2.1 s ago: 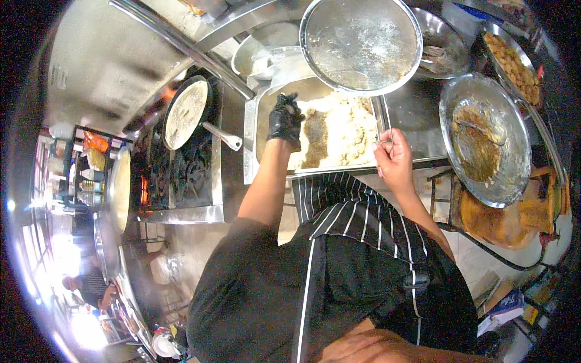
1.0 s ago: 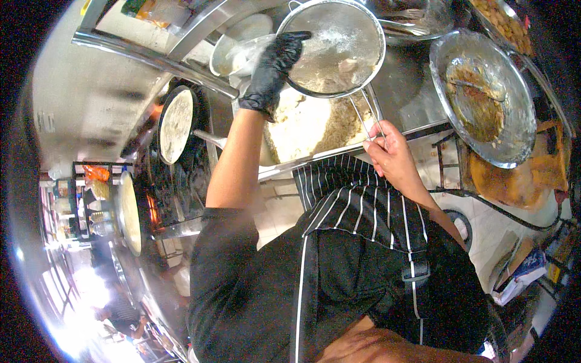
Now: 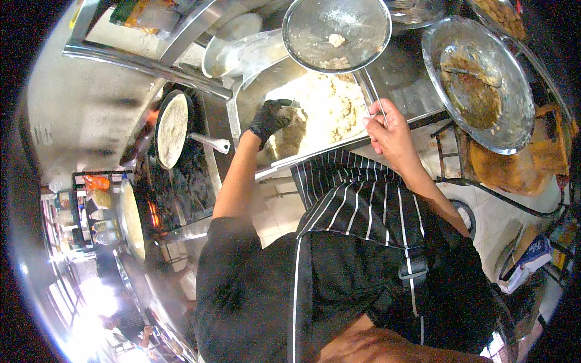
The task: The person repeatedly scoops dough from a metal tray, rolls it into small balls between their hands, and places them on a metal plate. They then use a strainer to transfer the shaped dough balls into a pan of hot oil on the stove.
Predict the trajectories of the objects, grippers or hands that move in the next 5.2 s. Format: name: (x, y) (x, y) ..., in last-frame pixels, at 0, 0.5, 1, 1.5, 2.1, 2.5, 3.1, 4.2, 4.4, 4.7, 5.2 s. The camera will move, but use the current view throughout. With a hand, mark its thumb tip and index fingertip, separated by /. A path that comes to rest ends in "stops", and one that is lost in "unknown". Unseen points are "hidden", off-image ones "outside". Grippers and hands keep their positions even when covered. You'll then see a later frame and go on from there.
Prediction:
round metal mesh strainer: (337, 31) (401, 12) (473, 53) (470, 70) stops
small dough ball: hidden hidden hidden hidden hidden hidden (304, 97) (311, 98) (312, 98) (324, 86) (335, 91)
left hand: (288, 118)/(289, 106) (290, 120)/(280, 118) (290, 121)/(286, 115) (290, 119)/(284, 118) (293, 104)/(293, 102) (279, 103)/(280, 101) (292, 102)/(291, 101) (306, 116)/(306, 102) (302, 105)/(301, 93) (311, 104)/(313, 99) (303, 96)/(307, 90)
right hand: (364, 120)/(371, 116) (417, 110)/(422, 106) (459, 127)/(460, 125) (467, 123)/(463, 117) (364, 118)/(369, 84) (307, 104)/(312, 103) (296, 108)/(296, 98) (326, 113)/(319, 95) (310, 110)/(308, 94) (317, 91)/(316, 84) (326, 103)/(314, 85)

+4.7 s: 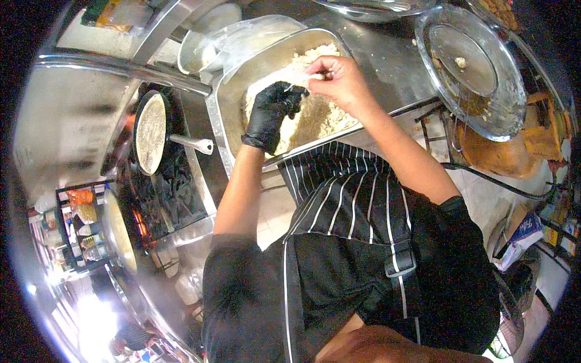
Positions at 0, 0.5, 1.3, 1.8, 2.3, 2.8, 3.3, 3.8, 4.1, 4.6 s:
small dough ball: (313, 77) (326, 82) (346, 90) (336, 96) (334, 91) (332, 87) (333, 88) (334, 88) (334, 89) (343, 96)
left hand: (299, 97)/(301, 92) (289, 89)/(293, 82) (284, 90)/(291, 83) (277, 77)/(278, 85) (300, 107)/(293, 103) (289, 134)/(285, 121) (290, 114)/(293, 113) (265, 86)/(276, 100) (274, 89)/(285, 90) (276, 87)/(282, 99)
right hand: (306, 82)/(305, 75) (316, 96)/(303, 76) (343, 92)/(342, 83) (336, 96)/(336, 94) (333, 90)/(334, 85) (331, 70)/(323, 70) (327, 73)/(322, 73) (338, 54)/(339, 83) (335, 70)/(327, 73) (338, 88)/(330, 89)

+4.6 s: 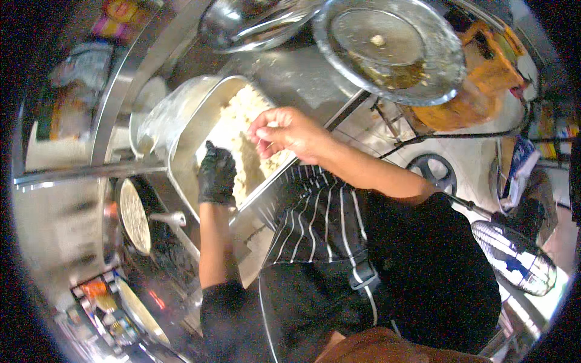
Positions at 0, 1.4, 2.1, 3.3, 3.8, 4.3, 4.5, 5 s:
small dough ball: hidden hidden (258, 143) (262, 124) (267, 121) (274, 118) (275, 114) (279, 104)
left hand: (213, 147)/(223, 155) (333, 20)/(326, 3) (227, 159)/(227, 157) (232, 144)/(235, 136) (199, 132)/(212, 143) (214, 130)/(220, 119) (202, 126)/(212, 133) (234, 116)/(236, 104)
right hand: (254, 133)/(250, 137) (392, 27)/(391, 18) (257, 146)/(252, 142) (251, 119)/(248, 121) (259, 89)/(265, 112) (267, 112)/(266, 111) (272, 87)/(289, 109) (276, 94)/(265, 99)

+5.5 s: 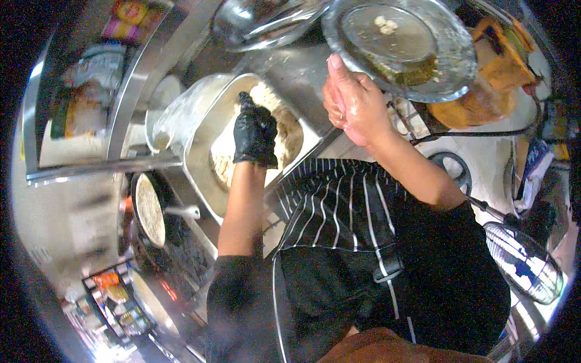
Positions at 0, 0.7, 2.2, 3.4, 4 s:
small dough ball: hidden hidden (245, 135) hidden (293, 117)
left hand: (246, 94)/(256, 120) (346, 29)/(345, 34) (243, 138)/(238, 122) (212, 125)/(222, 138) (227, 122)/(228, 107)
right hand: (335, 56)/(348, 103) (428, 19)/(428, 27) (227, 121)/(231, 126) (264, 84)/(278, 106) (280, 86)/(285, 107)

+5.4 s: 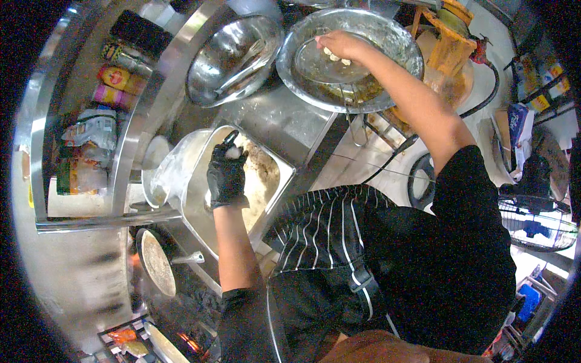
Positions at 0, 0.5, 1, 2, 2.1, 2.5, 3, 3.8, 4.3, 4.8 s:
small dough ball: hidden hidden hidden hidden hidden hidden hidden (215, 176) (226, 169) (238, 160)
left hand: (234, 144)/(238, 146) (216, 142)/(231, 147) (266, 105)/(272, 97) (280, 44)/(281, 44) (236, 105)/(240, 101) (254, 158)/(231, 147) (247, 208)/(240, 196) (224, 183)/(213, 173) (239, 206)/(239, 205) (240, 181)/(244, 172)
right hand: (314, 38)/(323, 49) (320, 34)/(316, 29) (431, 79)/(419, 69) (432, 134)/(426, 124) (418, 144)/(410, 131) (253, 186)/(237, 160) (229, 164)/(225, 159) (219, 176)/(219, 175) (223, 144)/(236, 161) (228, 147)/(225, 156)

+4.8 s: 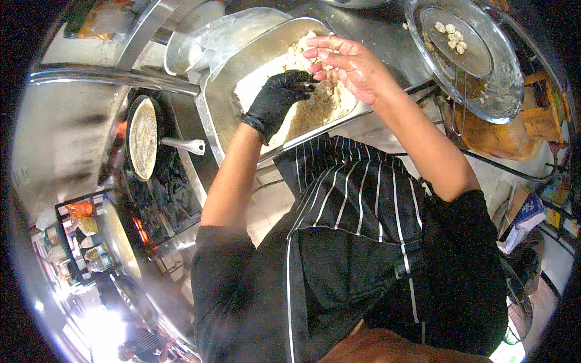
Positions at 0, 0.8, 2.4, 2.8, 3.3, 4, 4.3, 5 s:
left hand: (305, 84)/(312, 78) (281, 66)/(289, 57) (435, 16)/(439, 8) (318, 78)/(308, 48) (281, 90)/(284, 76) (266, 89)/(251, 68) (319, 96)/(311, 78) (288, 69)/(286, 52)
right hand: (322, 40)/(310, 48) (314, 56)/(305, 57) (471, 29)/(468, 32) (444, 8)/(450, 2) (329, 97)/(324, 80) (332, 87)/(329, 54) (334, 61)/(329, 37) (292, 71)/(288, 54)

